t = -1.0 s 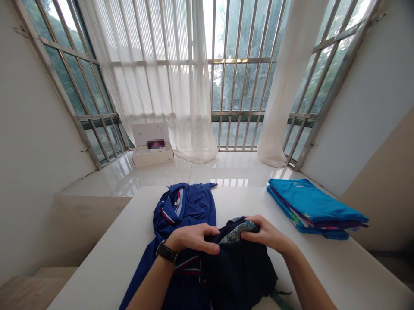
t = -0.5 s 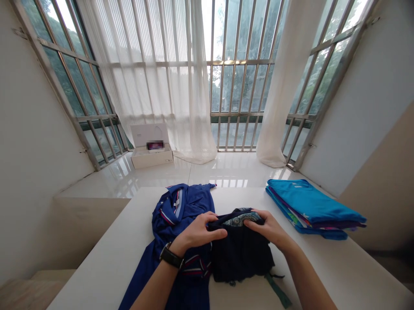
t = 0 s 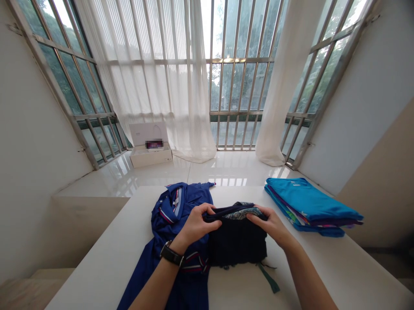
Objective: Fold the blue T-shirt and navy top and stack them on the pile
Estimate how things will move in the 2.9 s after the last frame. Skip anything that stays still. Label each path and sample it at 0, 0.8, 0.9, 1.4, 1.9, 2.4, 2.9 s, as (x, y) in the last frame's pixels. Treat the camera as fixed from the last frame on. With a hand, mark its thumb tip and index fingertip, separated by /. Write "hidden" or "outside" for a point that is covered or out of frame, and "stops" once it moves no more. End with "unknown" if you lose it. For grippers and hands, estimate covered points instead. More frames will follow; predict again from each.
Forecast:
navy top with patterned trim: (237, 236) (239, 231) (239, 229) (238, 233) (235, 239) (238, 254) (228, 220)
left hand: (220, 223)/(213, 220) (221, 209)/(224, 208) (219, 209)/(226, 211) (221, 211)/(226, 212) (210, 219)/(225, 213) (235, 246)/(240, 219) (232, 227)/(225, 199)
right hand: (247, 215)/(244, 216) (253, 203)/(251, 199) (251, 203)/(249, 199) (250, 206)/(247, 205) (251, 203)/(244, 203) (239, 206)/(239, 211) (224, 224)/(227, 198)

